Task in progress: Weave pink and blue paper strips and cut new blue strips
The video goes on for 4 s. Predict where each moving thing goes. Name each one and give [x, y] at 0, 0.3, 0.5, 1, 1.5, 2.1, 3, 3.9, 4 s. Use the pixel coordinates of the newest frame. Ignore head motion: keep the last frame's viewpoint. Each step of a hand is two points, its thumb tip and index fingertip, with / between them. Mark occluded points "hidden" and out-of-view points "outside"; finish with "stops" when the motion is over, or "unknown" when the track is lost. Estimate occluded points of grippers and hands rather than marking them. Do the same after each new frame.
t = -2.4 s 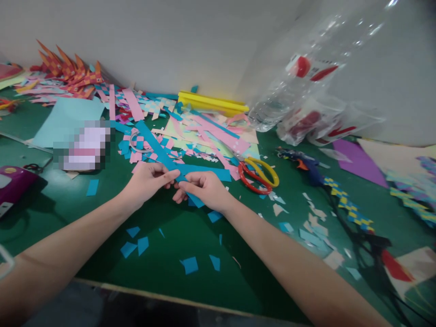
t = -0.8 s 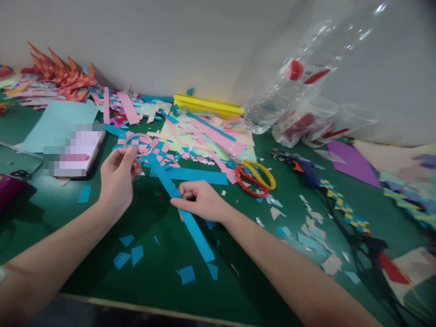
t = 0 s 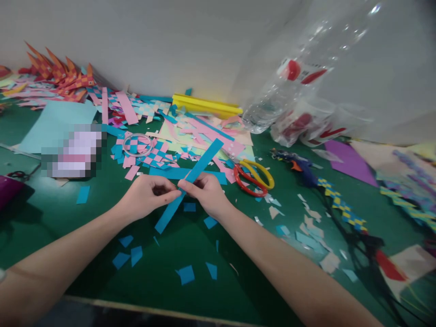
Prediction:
narrow blue paper strip: [189, 183] [188, 185] [189, 184] [193, 178] [192, 178] [193, 182] [183, 190] [189, 173] [188, 173]
left hand: [179, 193]/[175, 200] [180, 192]/[171, 197] [179, 191]/[173, 196] [181, 192]/[177, 198] [182, 191]/[174, 195] [181, 195]/[173, 198] [180, 192]/[179, 195] [170, 181]/[174, 171] [168, 180]/[174, 173]
right hand: [177, 182]/[181, 187] [177, 183]/[198, 194] [180, 180]/[200, 192] [187, 173]/[194, 184] [186, 171]/[192, 182] [192, 166]/[190, 175] [193, 166]/[178, 177] [199, 172]/[192, 172] [199, 175]/[193, 171]

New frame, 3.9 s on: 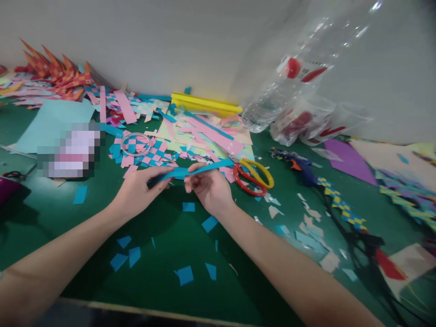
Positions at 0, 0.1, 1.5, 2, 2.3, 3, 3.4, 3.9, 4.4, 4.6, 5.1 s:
narrow blue paper strip: [187, 173] [187, 172] [175, 169] [170, 167] [168, 177] [154, 189] [145, 191] [140, 189] stops
red and yellow scissors: [244, 171] [244, 171] [244, 171] [244, 171] [244, 171] [241, 170] [243, 167] [232, 178] [226, 190] stops
wide blue paper strip: [184, 175] [184, 175] [184, 175] [184, 175] [184, 175] [184, 175] [184, 175] [190, 174] [209, 175] stops
left hand: [169, 181]/[173, 171] [167, 180]/[173, 172] [143, 158]/[140, 150] [133, 153]/[134, 148] [148, 158]/[147, 150] [177, 189]/[180, 184] [174, 186]/[177, 184] [174, 183]/[177, 178] [173, 185]/[180, 178] stops
right hand: [197, 172]/[191, 172] [198, 174]/[191, 171] [198, 164]/[195, 163] [200, 165]/[200, 167] [193, 171]/[194, 172] [240, 175]/[248, 169] [244, 171]/[250, 163] [231, 193]/[231, 171] [232, 201]/[221, 182] stops

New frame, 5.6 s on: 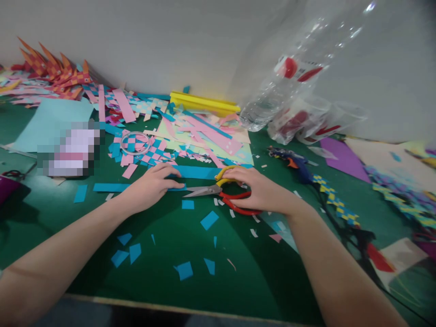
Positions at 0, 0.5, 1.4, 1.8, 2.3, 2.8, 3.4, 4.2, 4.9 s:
narrow blue paper strip: [140, 188] [139, 188] [139, 189] [141, 189] [142, 192] [149, 187] [148, 192] stops
red and yellow scissors: [222, 190] [220, 191] [214, 196] [223, 187] [235, 166] [224, 182] [214, 191] [208, 191] [203, 193]
left hand: [166, 183]/[183, 189] [166, 183]/[184, 187] [166, 184]/[184, 188] [165, 180]/[185, 173] [174, 196]/[170, 188] [169, 181]/[166, 181] [176, 184]/[174, 185] [174, 185]/[176, 188] [171, 185]/[176, 187]
right hand: [229, 199]/[218, 184] [226, 201]/[215, 185] [221, 204]/[210, 187] [229, 198]/[217, 180] [233, 179]/[234, 160] [227, 195]/[224, 177] [219, 202]/[214, 179] [215, 202]/[208, 183] [209, 205]/[203, 186]

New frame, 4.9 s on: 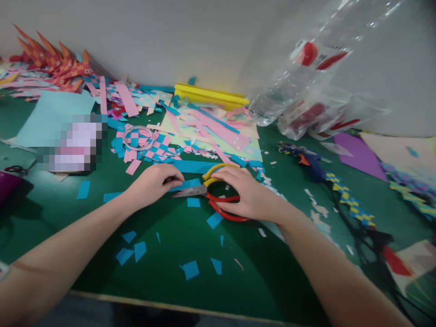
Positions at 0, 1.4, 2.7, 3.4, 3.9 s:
narrow blue paper strip: [153, 191] [162, 193] [164, 192] stops
red and yellow scissors: [210, 191] [215, 190] [216, 189] [218, 191] [220, 190]
left hand: [176, 182]/[181, 184] [181, 183]/[186, 185] [182, 185]/[186, 186] [183, 185]/[186, 187] [177, 195]/[180, 192]
right hand: [216, 203]/[209, 183] [221, 202]/[214, 182] [221, 201]/[215, 182] [224, 201]/[216, 184] [226, 202]/[218, 184]

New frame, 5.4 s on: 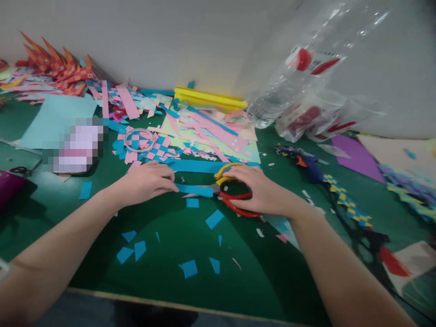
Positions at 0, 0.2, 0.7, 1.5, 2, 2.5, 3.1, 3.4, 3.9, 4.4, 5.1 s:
left hand: [173, 189]/[176, 193] [174, 187]/[177, 190] [178, 183]/[177, 182] [177, 180]/[185, 182] [174, 179]/[186, 180] [180, 184]/[185, 179] [176, 189]/[180, 191] [172, 188]/[175, 192] stops
right hand: [228, 201]/[220, 181] [229, 199]/[222, 180] [225, 198]/[219, 180] [231, 197]/[224, 179] [226, 198]/[218, 180] [233, 195]/[225, 177] [228, 197]/[219, 179] [228, 197]/[220, 179] [232, 191]/[223, 177] stops

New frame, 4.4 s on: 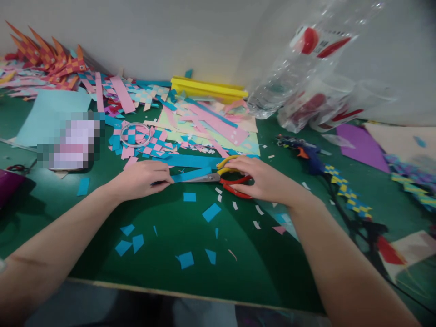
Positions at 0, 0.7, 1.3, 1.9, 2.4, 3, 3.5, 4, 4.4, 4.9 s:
narrow blue paper strip: [169, 180] [170, 181] [169, 181] [173, 179] [173, 179] [178, 179] [177, 179] [177, 179] [178, 179] [184, 178]
right hand: [230, 187]/[220, 172] [229, 188]/[221, 175] [227, 188]/[219, 175] [222, 191]/[216, 177] [227, 190]/[220, 175] [226, 191]/[220, 176] [226, 189]/[220, 175] [226, 190]/[219, 177] [222, 192]/[218, 178] [230, 188]/[222, 173]

